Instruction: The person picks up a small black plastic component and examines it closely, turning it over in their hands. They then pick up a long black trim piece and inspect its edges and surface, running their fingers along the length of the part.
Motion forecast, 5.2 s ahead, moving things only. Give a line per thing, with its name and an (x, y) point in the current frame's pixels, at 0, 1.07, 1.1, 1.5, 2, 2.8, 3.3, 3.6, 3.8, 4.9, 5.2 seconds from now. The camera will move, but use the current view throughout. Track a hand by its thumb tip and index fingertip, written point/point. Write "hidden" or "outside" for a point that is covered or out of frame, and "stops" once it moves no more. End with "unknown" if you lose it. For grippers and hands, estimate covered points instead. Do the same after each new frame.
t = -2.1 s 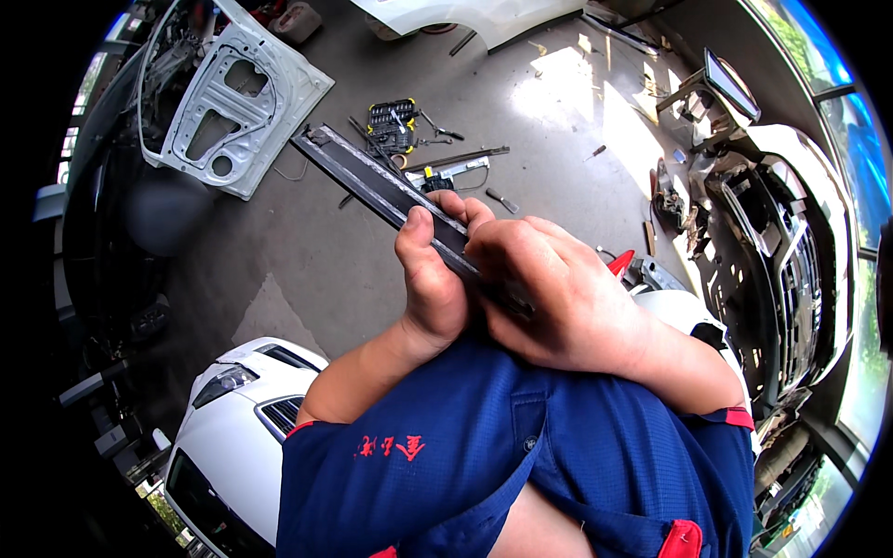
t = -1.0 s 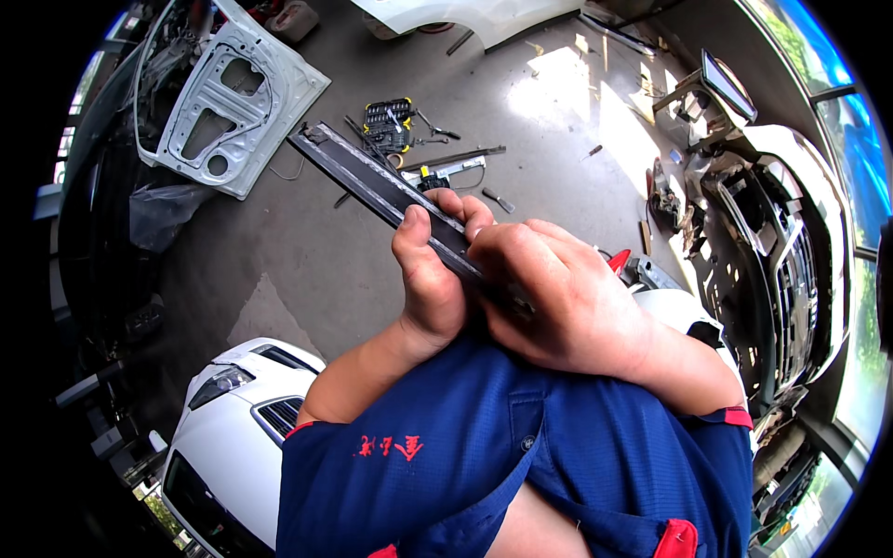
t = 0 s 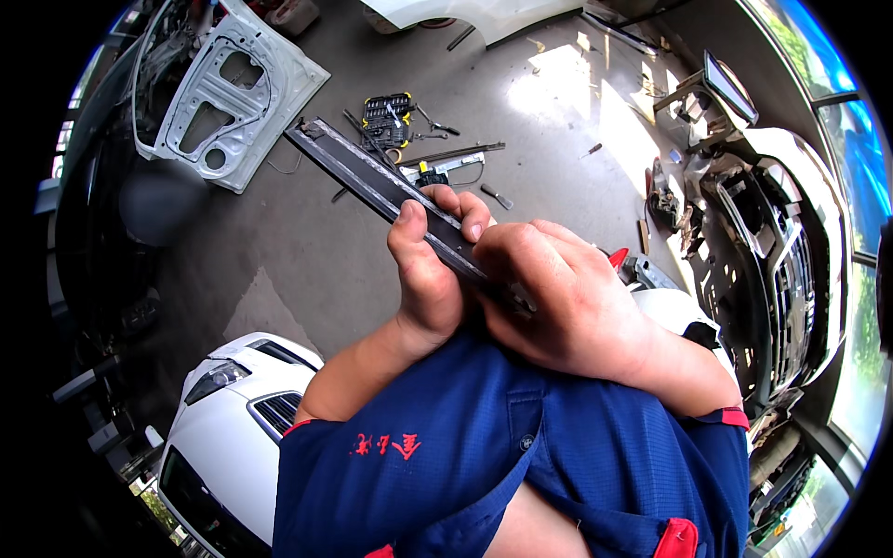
long black trim piece: (403, 198) (406, 190) (406, 190) (409, 200) (410, 215) (408, 206) (407, 207) (400, 216) (381, 221) (360, 225) (398, 224)
left hand: (400, 195)/(450, 198) (402, 188)/(454, 195) (401, 189)/(454, 197) (371, 187)/(439, 192) (379, 198)/(436, 199) (376, 193)/(438, 195) (368, 189)/(440, 193) (364, 195)/(433, 199) (347, 202)/(414, 206) (366, 228)/(414, 202) (419, 219)/(463, 220)
right hand: (497, 297)/(488, 254) (502, 298)/(491, 256) (502, 299)/(490, 258) (504, 289)/(477, 240) (508, 306)/(485, 264) (504, 299)/(487, 258) (497, 298)/(488, 253) (484, 305)/(475, 263) (460, 305)/(455, 267) (441, 297)/(434, 259) (489, 286)/(478, 241)

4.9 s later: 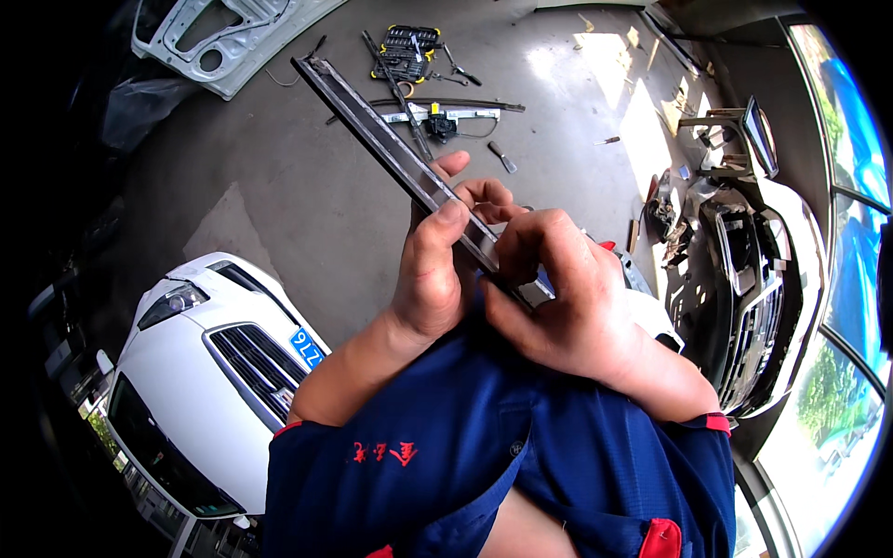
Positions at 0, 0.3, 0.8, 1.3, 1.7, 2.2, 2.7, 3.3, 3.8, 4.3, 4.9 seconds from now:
long black trim piece: (416, 179) (468, 193) (533, 239) (579, 248) (586, 247) (594, 243) (603, 231) (601, 228) stops
left hand: (428, 187)/(478, 165) (492, 192)/(527, 201) (535, 242)/(563, 237) (584, 253)/(591, 237) (585, 253)/(593, 236) (586, 246)/(596, 229) (594, 236)/(601, 221) stops
right hand: (498, 288)/(510, 250) (554, 290)/(566, 246) (611, 324)/(624, 298) (634, 328)/(654, 310) (640, 330)/(663, 312) (645, 325)/(673, 306) (652, 318)/(680, 297) (649, 318)/(675, 293) (651, 316)/(675, 293) (650, 317)/(671, 297) (650, 318)/(667, 294)

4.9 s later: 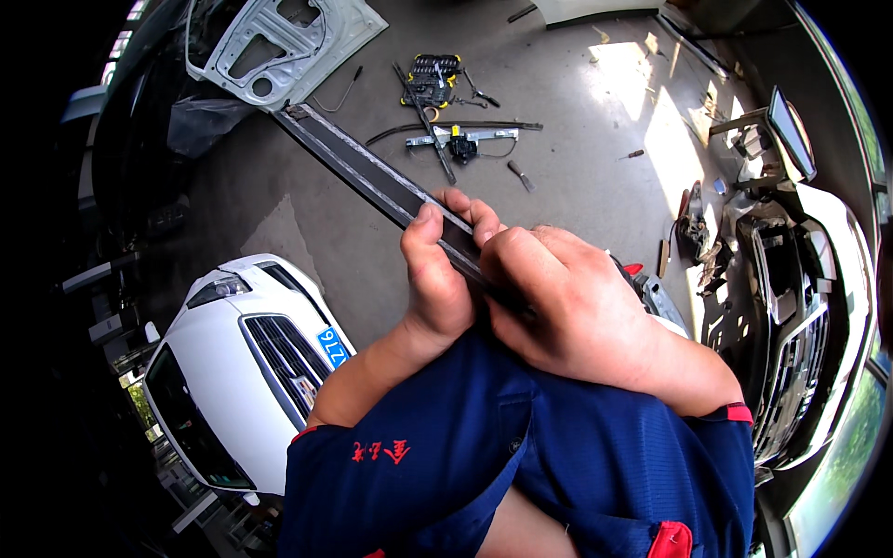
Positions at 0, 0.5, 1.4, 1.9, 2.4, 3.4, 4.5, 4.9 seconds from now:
long black trim piece: (406, 198) (406, 200) (401, 203) (385, 207) (380, 213) (380, 217) (488, 163) (458, 154)
left hand: (420, 203)/(464, 200) (420, 204)/(464, 201) (414, 203)/(458, 204) (381, 200)/(435, 202) (380, 209)/(433, 209) (375, 216)/(435, 213) (462, 119)/(491, 140) (420, 107)/(435, 116)
right hand: (506, 301)/(503, 266) (509, 307)/(506, 268) (499, 305)/(504, 278) (497, 308)/(469, 263) (494, 316)/(483, 277) (493, 321)/(486, 286) (523, 197)/(532, 160) (461, 140)/(471, 131)

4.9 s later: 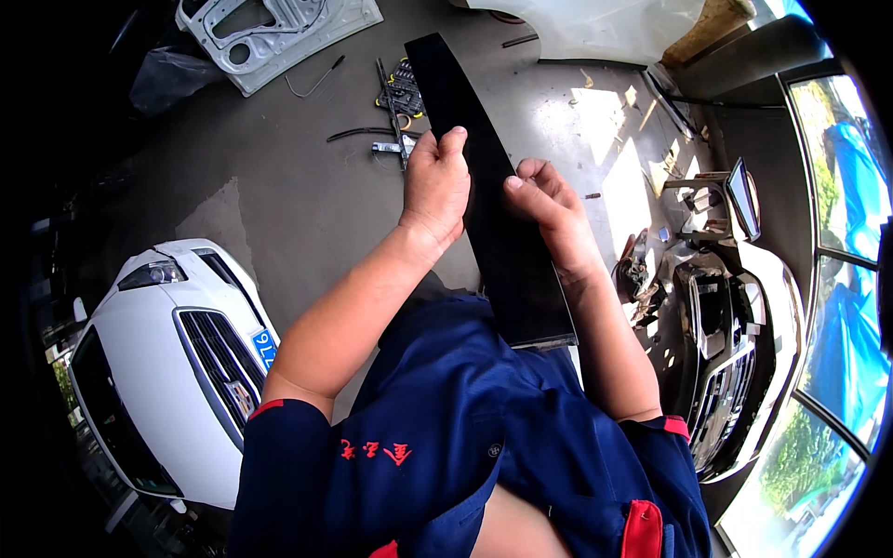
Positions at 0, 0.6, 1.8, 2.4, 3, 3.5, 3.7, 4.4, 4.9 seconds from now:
long black trim piece: (490, 193) (423, 178) (393, 136) (368, 143) (294, 190) (303, 206) (298, 201) (307, 201) (310, 198)
left hand: (455, 131)/(465, 144) (405, 90)/(400, 119) (355, 93)/(362, 132) (316, 88)/(352, 90) (338, 194)/(377, 174) (335, 217)/(376, 197) (333, 210)/(374, 192) (333, 211)/(381, 202) (329, 208)/(382, 204)
right hand: (509, 184)/(516, 176) (442, 156)/(456, 151) (417, 160)/(460, 152) (401, 197)/(431, 150) (398, 287)/(396, 268) (399, 308)/(396, 297) (394, 301)/(391, 292) (398, 309)/(396, 301) (398, 303)/(397, 299)

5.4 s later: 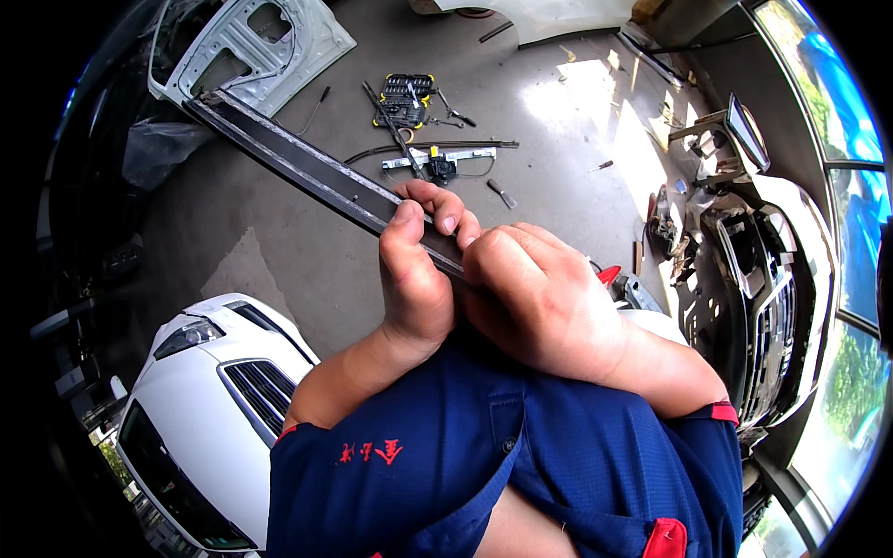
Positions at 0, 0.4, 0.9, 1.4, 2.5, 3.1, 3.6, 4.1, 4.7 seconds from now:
long black trim piece: (366, 199) (360, 196) (356, 189) (347, 186) (337, 191) (339, 190) (336, 189) (326, 184) (305, 194)
left hand: (391, 202)/(434, 193) (393, 199)/(428, 190) (375, 191)/(427, 184) (368, 185)/(411, 181) (354, 188)/(406, 184) (354, 186)/(406, 182) (348, 183)/(401, 179) (341, 179)/(390, 176) (329, 189)/(360, 190)
right hand: (478, 289)/(483, 276) (474, 281)/(484, 270) (470, 276)/(477, 262) (475, 274)/(465, 254) (466, 273)/(456, 255) (468, 272)/(460, 255) (460, 266)/(456, 253) (447, 268)/(442, 250) (393, 281)/(385, 263)

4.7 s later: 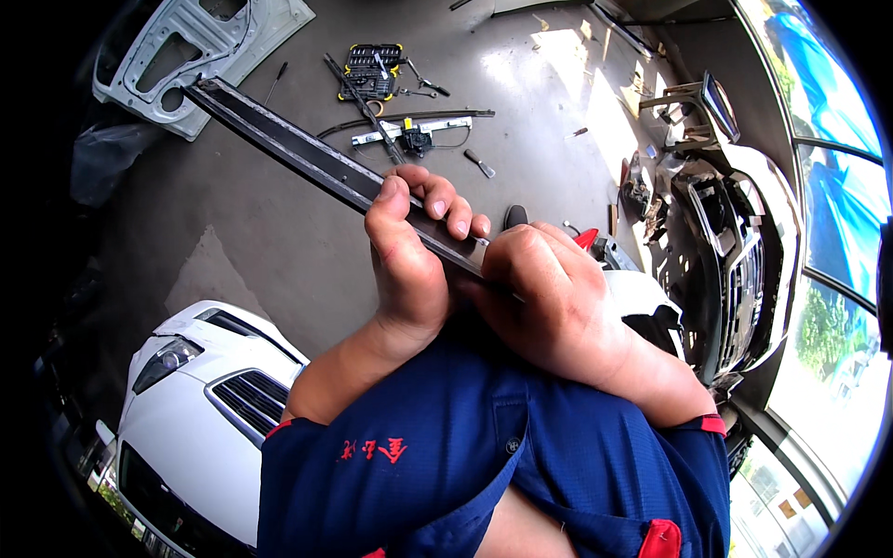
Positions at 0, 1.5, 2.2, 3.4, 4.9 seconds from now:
long black trim piece: (356, 186) (416, 154) (548, 114) (664, 37) (640, 248)
left hand: (384, 178)/(422, 178) (424, 149)/(481, 159) (533, 102)/(586, 118) (676, 24)/outside (558, 343)/(614, 217)
right hand: (486, 286)/(494, 271) (533, 283)/(541, 260) (636, 244)/(657, 224) (647, 102)/(609, 69) (669, 211)/(639, 183)

